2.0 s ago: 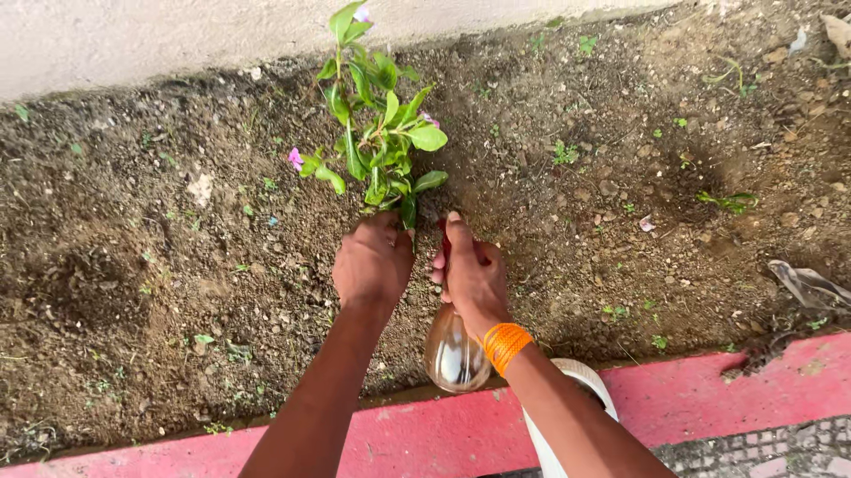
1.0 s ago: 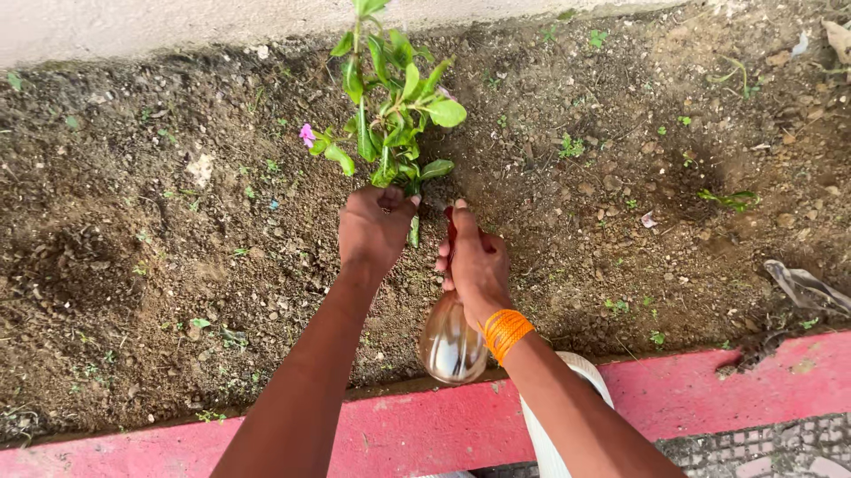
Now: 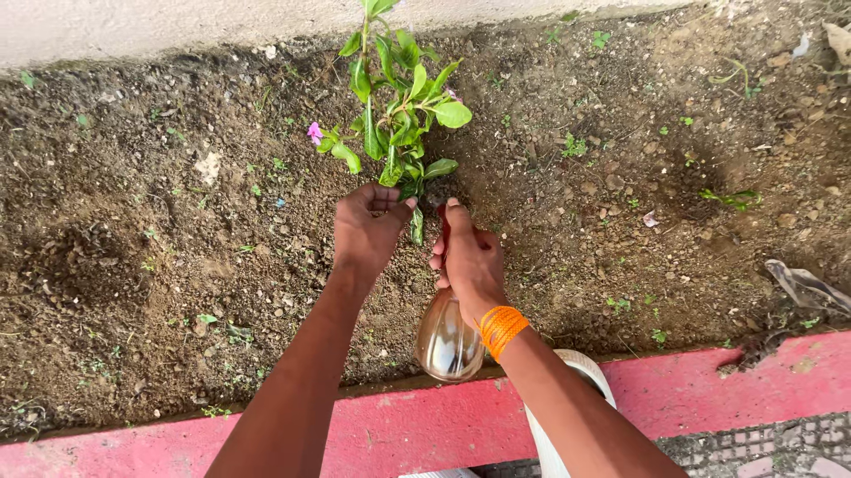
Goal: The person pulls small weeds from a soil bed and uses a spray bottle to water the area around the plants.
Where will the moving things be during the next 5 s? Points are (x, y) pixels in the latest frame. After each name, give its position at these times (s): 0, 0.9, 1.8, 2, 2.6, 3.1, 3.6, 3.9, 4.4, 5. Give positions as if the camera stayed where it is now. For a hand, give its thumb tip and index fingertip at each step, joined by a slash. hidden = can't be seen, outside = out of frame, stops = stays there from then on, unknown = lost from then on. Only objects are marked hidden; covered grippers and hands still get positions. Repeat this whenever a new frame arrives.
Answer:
clear spray bottle with red nozzle: (448, 327) (520, 389) (549, 367) (495, 386) (457, 392) (472, 392) (464, 371) (454, 338) (476, 315) (446, 357)
left hand: (411, 205)/(402, 204) (338, 113)/(372, 108) (360, 153)/(369, 148) (367, 159)/(375, 150) (311, 143)/(372, 147) (377, 213)/(381, 199) (376, 220)/(383, 195) (383, 229)/(391, 202) (393, 228)/(397, 188) (383, 274)/(392, 270)
right hand: (452, 201)/(441, 241) (480, 224)/(472, 281) (517, 204)/(501, 255) (478, 234)/(471, 286) (427, 266)/(433, 315) (437, 264)/(439, 310) (421, 253)/(434, 300) (418, 221)/(426, 269) (464, 198)/(457, 238) (425, 260)/(412, 275)

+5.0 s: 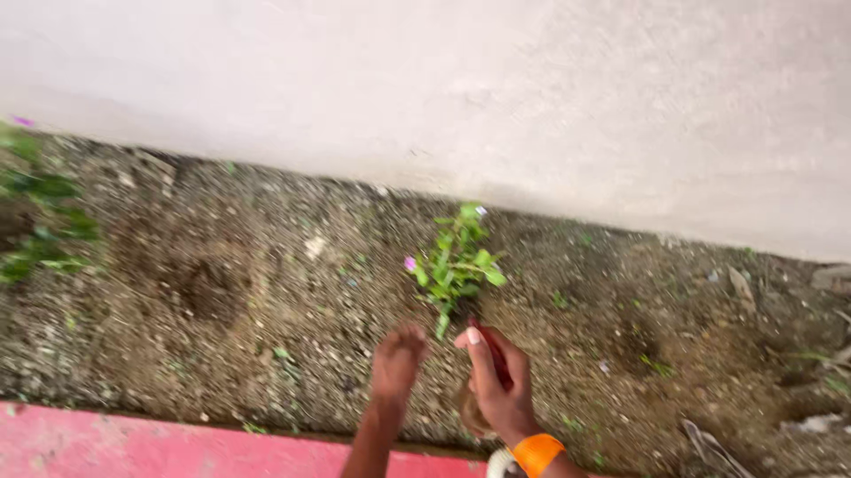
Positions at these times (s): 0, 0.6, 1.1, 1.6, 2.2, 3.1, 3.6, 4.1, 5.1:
clear spray bottle with red nozzle: (476, 401) (238, 422) (41, 400) (154, 358) (42, 301) (215, 396) (140, 356) (156, 386) (109, 408)
left hand: (417, 343)/(423, 341) (261, 376)/(300, 371) (146, 368)/(188, 362) (128, 321)/(151, 323) (148, 301)/(155, 301) (223, 274)/(233, 266) (145, 241)/(161, 233) (189, 190)/(219, 202) (157, 241)/(173, 228)
right hand: (474, 334)/(460, 343) (246, 372)/(265, 338) (58, 334)/(70, 328) (154, 266)/(179, 271) (53, 257)/(58, 245) (208, 327)/(220, 341) (168, 284)/(172, 285) (180, 295)/(190, 302) (120, 291)/(138, 313)

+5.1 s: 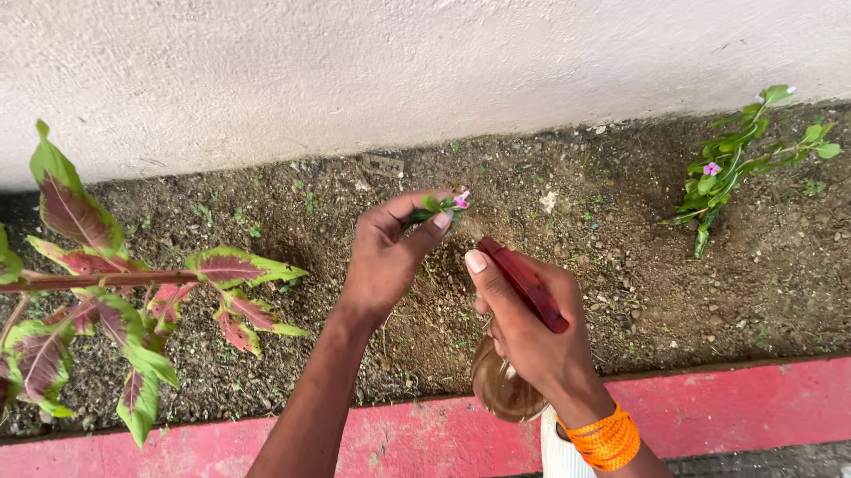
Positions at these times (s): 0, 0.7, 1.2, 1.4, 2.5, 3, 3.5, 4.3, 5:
clear spray bottle with red nozzle: (505, 369) (519, 372) (513, 373) (512, 373) (500, 373) (499, 374) (506, 384) (492, 402) (466, 363)
left hand: (446, 220)/(455, 205) (439, 223)/(450, 202) (426, 223)/(436, 174) (422, 231)/(428, 170) (395, 193)/(413, 181) (418, 236)/(410, 185) (431, 235)/(416, 198) (438, 236)/(449, 224) (435, 223)/(443, 209)
right hand: (474, 263)/(471, 285) (473, 261)/(476, 292) (460, 274)/(474, 304) (460, 271)/(472, 298) (447, 272)/(472, 307) (438, 279)/(455, 304) (470, 269)/(464, 263) (465, 295)/(468, 323) (437, 258)/(442, 279)

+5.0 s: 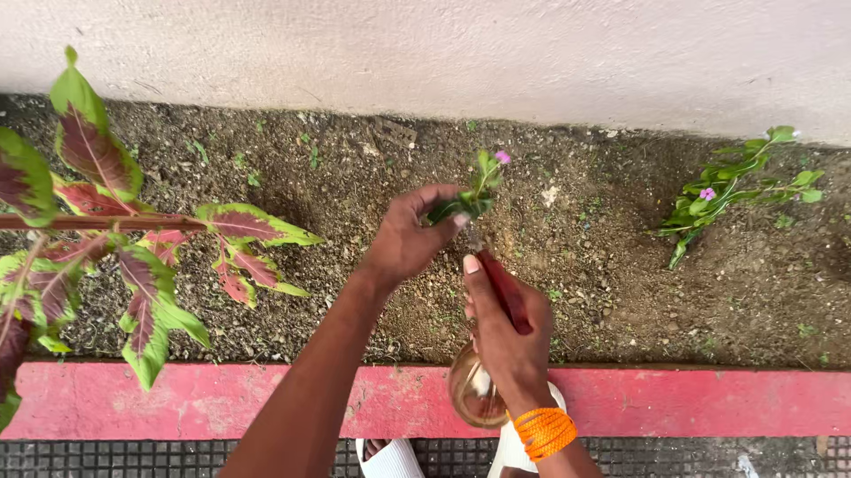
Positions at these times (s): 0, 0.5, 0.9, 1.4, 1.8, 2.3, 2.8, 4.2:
clear spray bottle with red nozzle: (481, 374) (484, 357) (483, 344) (487, 351) (500, 362) (502, 369) (495, 370) (490, 371)
left hand: (463, 224)/(474, 211) (457, 221)/(466, 204) (448, 220)/(457, 192) (433, 219)/(448, 200) (436, 222)/(442, 192) (438, 228)/(447, 203) (440, 219)/(443, 204) (433, 225)/(439, 211)
right hand: (469, 266)/(462, 283) (472, 256)/(471, 259) (464, 243)/(462, 240) (471, 256)/(468, 263) (477, 262)/(471, 273) (472, 276)/(470, 288) (469, 275)/(466, 283) (460, 280)/(466, 299)

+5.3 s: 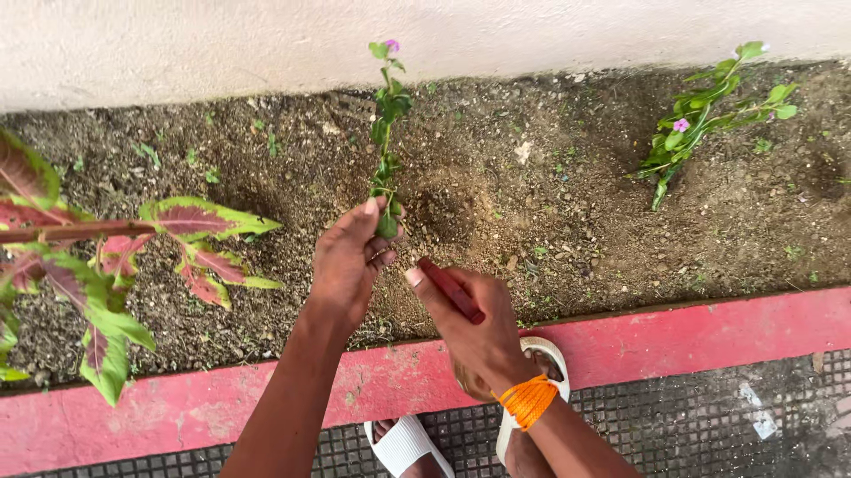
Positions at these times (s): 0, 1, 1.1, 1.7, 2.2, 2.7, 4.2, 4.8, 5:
clear spray bottle with red nozzle: (472, 365) (471, 366) (470, 364) (468, 366) (458, 365) (473, 380) (481, 356) (467, 341) (465, 333)
left hand: (372, 209)/(389, 206) (336, 240)/(313, 194) (349, 223)/(326, 175) (372, 236)/(378, 223) (364, 231)/(374, 220) (370, 235)/(376, 221) (401, 225)/(405, 226) (406, 219)/(406, 220) (409, 219)/(408, 218)
right hand: (414, 277)/(428, 303) (413, 283)/(425, 308) (408, 282)/(425, 310) (413, 282)/(425, 310) (405, 290)/(421, 315) (403, 296)/(424, 328) (434, 273)/(448, 309) (442, 246)/(442, 291) (444, 239)/(439, 281)

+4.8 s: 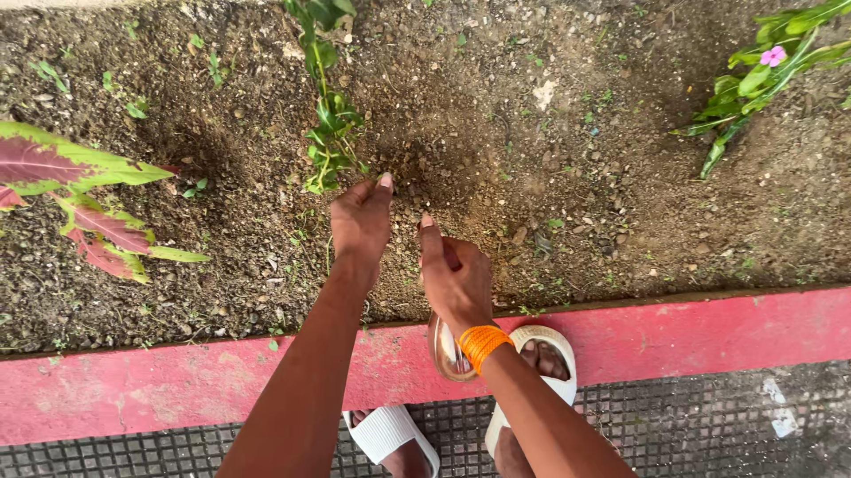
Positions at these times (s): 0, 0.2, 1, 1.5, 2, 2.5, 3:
clear spray bottle with red nozzle: (451, 340) (450, 329) (442, 328) (441, 317) (446, 326) (441, 321) (432, 318)
left hand: (388, 182)/(391, 183) (392, 183)/(393, 180) (397, 184)/(406, 194) (402, 184)/(411, 199) (407, 194)/(413, 187) (405, 207)/(413, 197) (361, 233)/(366, 220)
right hand: (429, 221)/(426, 276) (432, 212)/(424, 263) (432, 205)/(422, 253) (434, 202)/(420, 246) (440, 212)/(426, 255) (439, 208)/(427, 249) (443, 208)/(428, 234)

